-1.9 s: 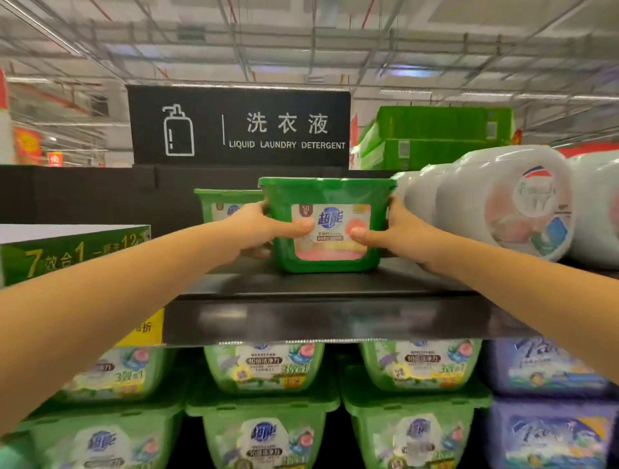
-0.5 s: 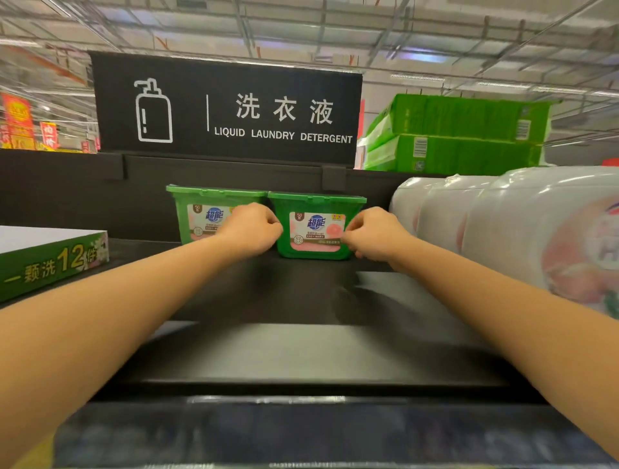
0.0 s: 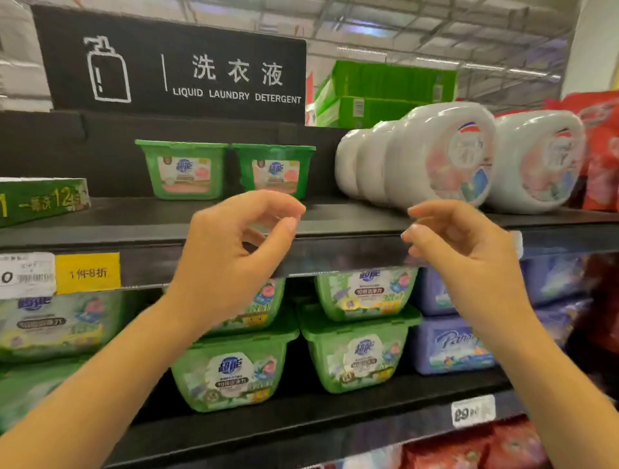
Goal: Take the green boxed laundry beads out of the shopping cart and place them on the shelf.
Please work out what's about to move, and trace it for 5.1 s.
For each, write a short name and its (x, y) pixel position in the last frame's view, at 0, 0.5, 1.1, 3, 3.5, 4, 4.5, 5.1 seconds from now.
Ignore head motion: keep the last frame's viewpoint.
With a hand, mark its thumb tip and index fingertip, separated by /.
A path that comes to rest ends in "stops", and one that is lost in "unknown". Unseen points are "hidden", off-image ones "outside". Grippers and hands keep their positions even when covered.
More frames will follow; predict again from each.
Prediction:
left hand: (293, 218)/(308, 211) outside unknown
right hand: (409, 229)/(409, 217) outside unknown

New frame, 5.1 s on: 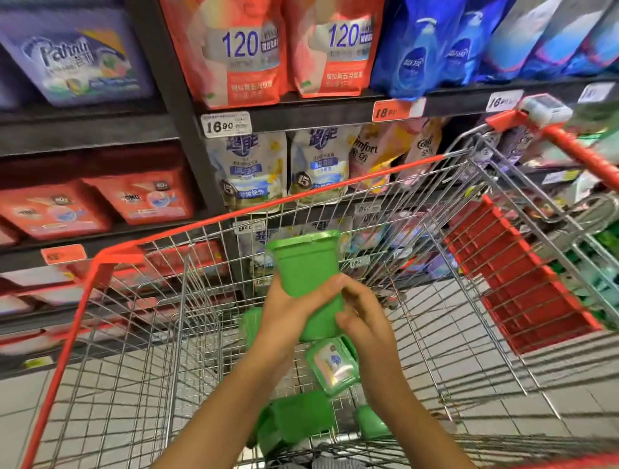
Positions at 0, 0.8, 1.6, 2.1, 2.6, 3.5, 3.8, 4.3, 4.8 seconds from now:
green laundry bead tub with pink label: (309, 283) (349, 297) (230, 369) outside outside hidden hidden outside outside
left hand: (345, 289)/(321, 265) (319, 301)/(307, 275) (200, 379)/(187, 362) outside unknown
right hand: (338, 315)/(329, 282) (373, 300)/(363, 286) (254, 358)/(253, 332) outside outside unknown

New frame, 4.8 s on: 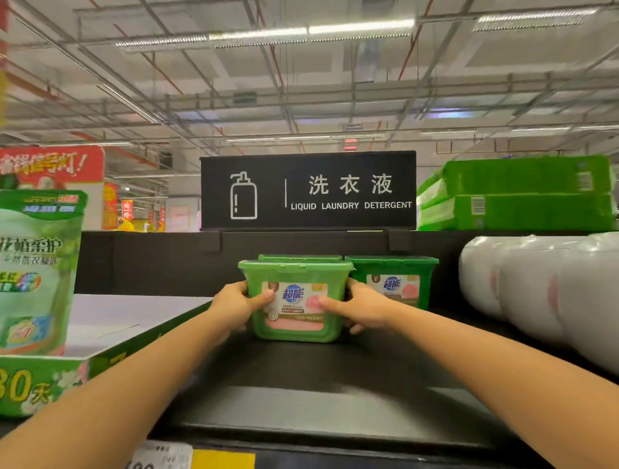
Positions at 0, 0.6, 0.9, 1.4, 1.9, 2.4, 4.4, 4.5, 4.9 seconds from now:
left hand: (274, 289)/(268, 288) (273, 291)/(260, 285) (256, 299)/(256, 302) (282, 339)/(297, 347) unknown
right hand: (315, 298)/(330, 285) (312, 292)/(331, 290) (322, 291)/(348, 300) (434, 347)/(426, 366) unknown

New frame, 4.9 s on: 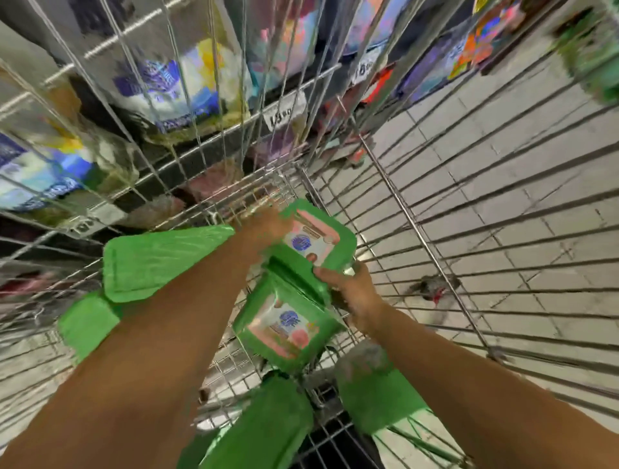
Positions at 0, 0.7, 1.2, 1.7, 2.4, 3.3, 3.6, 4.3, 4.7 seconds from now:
green laundry bead tub with pink label: (311, 244) (278, 297) hidden hidden hidden hidden hidden hidden hidden
left hand: (297, 223)/(277, 221) (188, 251)/(195, 249) unknown
right hand: (316, 278)/(331, 267) (347, 320)/(331, 284) unknown

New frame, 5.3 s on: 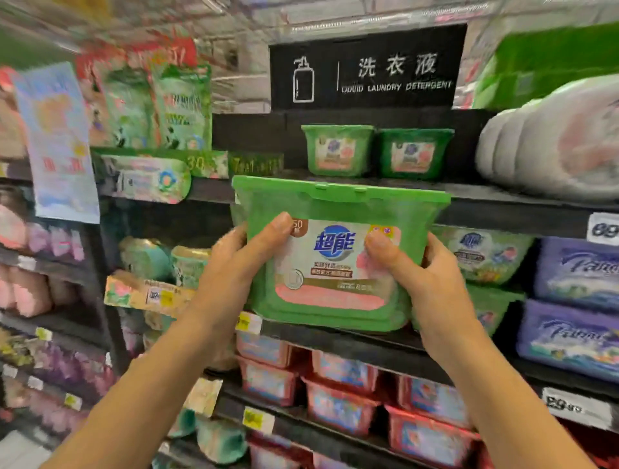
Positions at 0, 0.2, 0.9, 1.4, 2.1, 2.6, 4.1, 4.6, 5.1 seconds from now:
green laundry bead tub with pink label: (335, 254) (333, 180) (404, 144) (413, 153) (411, 152) (386, 135) hidden hidden hidden
left hand: (288, 217)/(304, 214) (292, 147)/(308, 151) (390, 137)/(395, 143) (401, 146)/(393, 149) (386, 160)/(377, 159) (429, 150)/(435, 142) unknown
right hand: (367, 239)/(369, 219) (365, 161)/(371, 149) (424, 137)/(426, 139) (427, 149)/(434, 148) (428, 154)/(442, 155) (536, 143)/(529, 132) unknown

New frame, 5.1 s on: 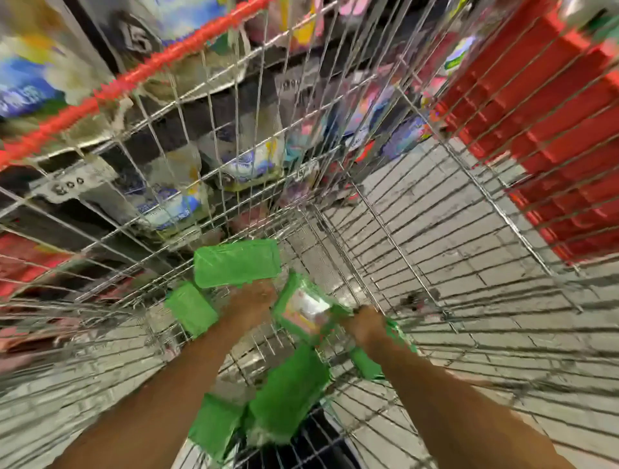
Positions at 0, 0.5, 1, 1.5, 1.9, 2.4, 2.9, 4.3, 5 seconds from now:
green laundry bead tub with pink label: (308, 308) (309, 309) (310, 308) (325, 305) (312, 291) (158, 444) outside hidden hidden
left hand: (272, 291)/(274, 296) (292, 306)/(286, 299) (295, 311)/(290, 310) (307, 304)/(301, 307) (285, 310)/(265, 302) outside/(100, 372) unknown
right hand: (341, 316)/(346, 316) (321, 331)/(334, 322) (316, 323)/(319, 319) (336, 313)/(337, 321) (344, 321)/(349, 304) outside/(284, 373) unknown

